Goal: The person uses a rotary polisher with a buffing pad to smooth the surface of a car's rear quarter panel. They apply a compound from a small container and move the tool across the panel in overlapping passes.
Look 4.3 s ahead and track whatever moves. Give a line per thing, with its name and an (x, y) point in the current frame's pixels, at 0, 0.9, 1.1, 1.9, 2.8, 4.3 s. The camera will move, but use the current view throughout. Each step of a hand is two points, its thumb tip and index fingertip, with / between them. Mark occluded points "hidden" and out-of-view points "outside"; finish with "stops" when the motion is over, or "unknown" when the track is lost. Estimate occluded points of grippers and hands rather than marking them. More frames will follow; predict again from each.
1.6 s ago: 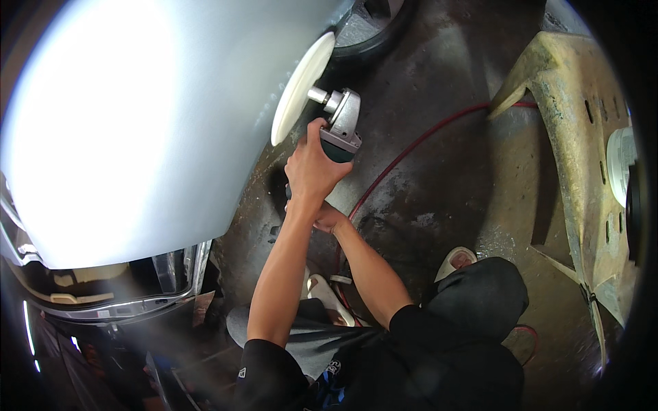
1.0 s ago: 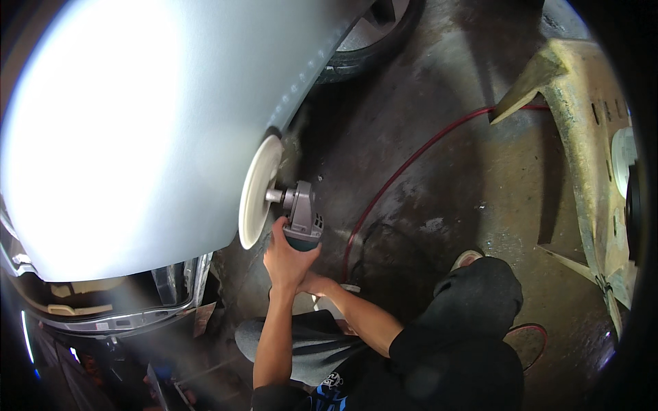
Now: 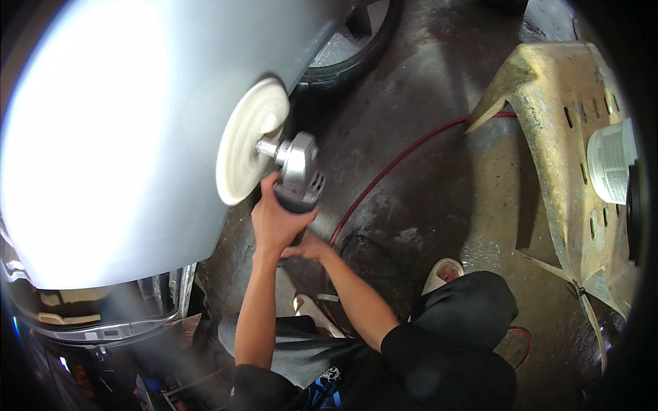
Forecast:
rotary polisher with buffing pad: (290, 166) (348, 83) (317, 137) (323, 120) (297, 170) (272, 191)
left hand: (313, 208)/(276, 175) (372, 132)/(331, 93) (338, 185)/(298, 146) (352, 162)/(311, 124) (320, 210)/(284, 177) (312, 219)/(266, 192)
right hand: (281, 259)/(277, 226) (329, 195)/(327, 171) (306, 233)/(305, 207) (306, 221)/(309, 201) (282, 269)/(273, 241) (293, 260)/(287, 229)

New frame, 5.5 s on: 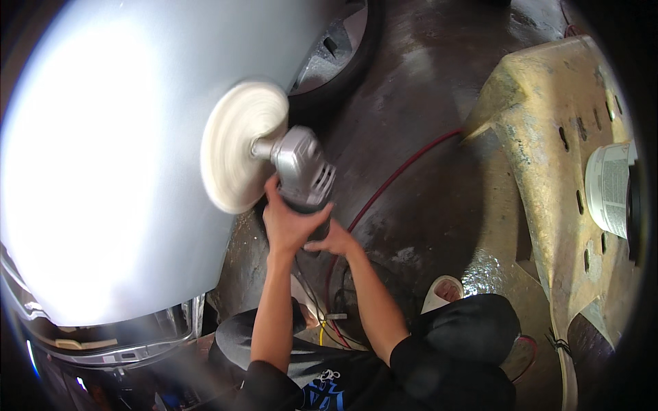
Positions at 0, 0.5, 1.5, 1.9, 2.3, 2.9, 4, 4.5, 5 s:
rotary polisher with buffing pad: (293, 164) (377, 24) (373, 44) (310, 157) (303, 138) (322, 119) (332, 102) (252, 287) (311, 137)
left hand: (329, 203)/(283, 172) (404, 61)/(355, 16) (389, 87)/(356, 41) (332, 199)/(294, 164) (346, 180)/(294, 147) (352, 163)/(308, 126) (360, 149)/(302, 118) (280, 295)/(254, 285) (341, 175)/(284, 153)
right hand: (308, 247)/(307, 224) (348, 135)/(342, 122) (334, 156)/(327, 148) (297, 259)/(288, 226) (315, 232)/(315, 199) (317, 219)/(317, 196) (323, 202)/(326, 181) (302, 282)/(299, 263) (319, 220)/(324, 201)

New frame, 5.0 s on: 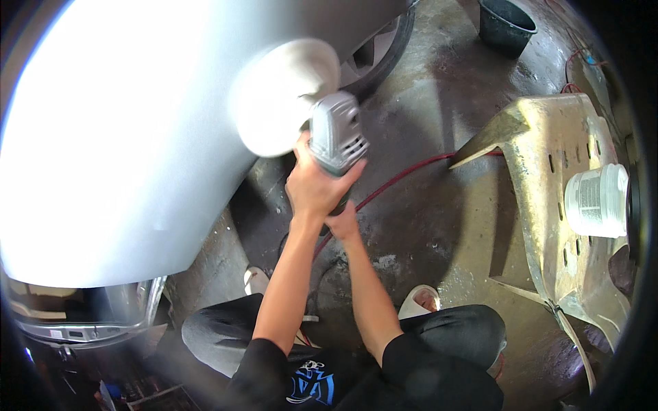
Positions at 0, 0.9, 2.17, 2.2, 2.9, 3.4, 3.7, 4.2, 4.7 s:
rotary polisher with buffing pad: (329, 128) (164, 252) (297, 248) (297, 248) (323, 232) (324, 232) (332, 231) (392, 245) (406, 191)
beige plastic chair: (557, 206) (557, 206) (603, 257) (601, 257) (606, 259) (599, 252) (606, 252) (603, 261) (603, 271)
left hand: (359, 166)/(306, 135) (202, 291)/(181, 265) (338, 317)/(292, 249) (338, 316)/(292, 249) (349, 289)/(308, 229) (342, 291)/(309, 229) (345, 296)/(317, 225) (371, 303)/(377, 233) (379, 243)/(393, 190)
right hand: (313, 213)/(321, 196) (241, 276)/(239, 230) (473, 154)/(509, 126) (472, 153)/(510, 128) (533, 186)/(556, 171) (549, 194)/(562, 180) (553, 195)/(567, 182) (556, 208)/(571, 196) (561, 223)/(579, 217)

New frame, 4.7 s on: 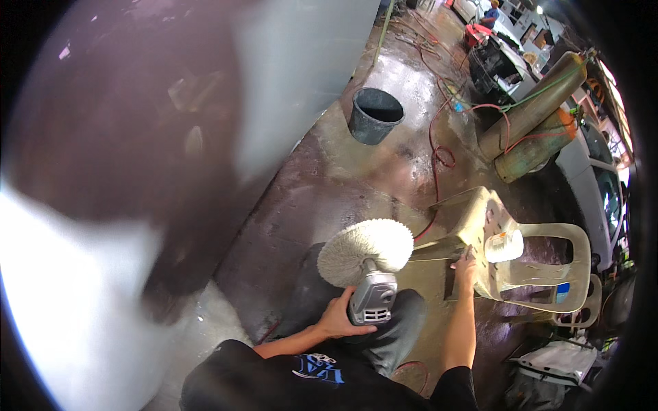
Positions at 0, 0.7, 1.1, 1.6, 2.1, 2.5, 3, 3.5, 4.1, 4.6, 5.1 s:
rotary polisher with buffing pad: (373, 290) (357, 201) (305, 207) (272, 204) (315, 146) (253, 234) (312, 144) (273, 191) (296, 170) (281, 196) (266, 213)
beige plastic chair: (500, 267) (466, 226) stops
left hand: (373, 328)/(360, 290) (381, 224)/(352, 199) (333, 228)/(306, 205) (311, 220)/(281, 202) (332, 173)/(311, 148) (294, 247)/(267, 228) (329, 172)/(314, 145) (309, 211)/(284, 187) (325, 194)/(300, 172) (315, 216)/(288, 197) (308, 225)/(280, 211)
right hand: (459, 257)/(470, 247) (344, 262)/(361, 241) (285, 274)/(279, 249) (266, 278)/(251, 254) (292, 220)/(276, 205) (254, 317)/(231, 309) (285, 219)/(268, 203) (269, 275)/(245, 261) (275, 245)/(257, 234) (279, 270)/(255, 253) (273, 284)/(249, 261)

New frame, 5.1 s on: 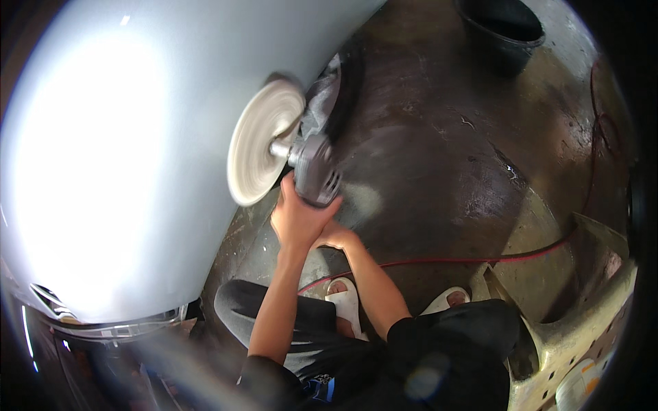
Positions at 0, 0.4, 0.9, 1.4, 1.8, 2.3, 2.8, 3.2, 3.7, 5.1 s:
rotary polisher with buffing pad: (306, 166) (402, 40) (278, 188) (347, 115) (367, 90) (260, 235) (380, 74) (314, 162) (366, 108) (372, 84)
left hand: (338, 198)/(296, 174) (429, 84)/(385, 45) (314, 220)/(271, 195) (374, 158)/(333, 120) (383, 138)/(343, 99) (290, 259)/(258, 231) (404, 120)/(363, 84) (341, 202)/(305, 172) (389, 160)/(353, 119) (393, 126)/(360, 88)
right hand: (307, 249)/(301, 212) (372, 154)/(368, 137) (294, 260)/(290, 228) (327, 208)/(329, 183) (335, 190)/(336, 165) (295, 270)/(294, 240) (353, 176)/(353, 153) (302, 257)/(295, 226) (326, 217)/(321, 183) (332, 179)/(321, 160)

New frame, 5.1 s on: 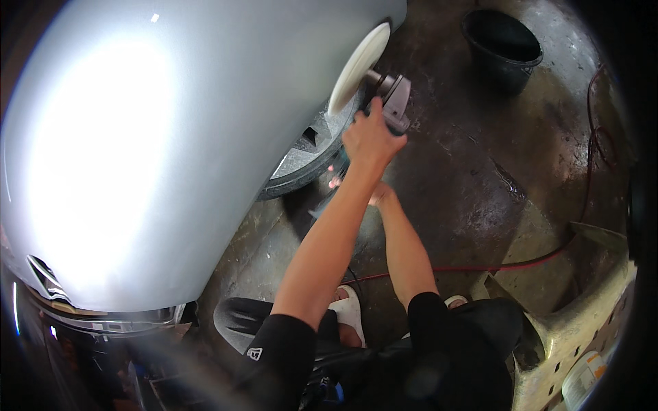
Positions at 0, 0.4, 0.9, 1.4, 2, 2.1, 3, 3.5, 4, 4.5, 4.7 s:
rotary polisher with buffing pad: (386, 101) (375, 119) (292, 216) (394, 81) (324, 166) (300, 193) (358, 127) (257, 254) (155, 277) (148, 215) (144, 286)
left hand: (404, 138)/(376, 103) (393, 161)/(363, 124) (319, 245)/(284, 220) (413, 124)/(385, 85) (350, 203)/(317, 175) (336, 222)/(301, 198) (372, 174)/(337, 143) (272, 282)/(244, 263) (145, 312)/(144, 280) (114, 264)/(116, 231) (130, 320)/(130, 296)
right hand: (343, 188)/(334, 171) (334, 216)/(321, 198) (296, 292)/(286, 263) (350, 182)/(335, 163) (304, 259)/(296, 237) (300, 275)/(291, 246) (336, 227)/(329, 197) (284, 290)/(286, 255) (228, 291)/(206, 237) (206, 286)/(205, 222) (209, 317)/(188, 260)

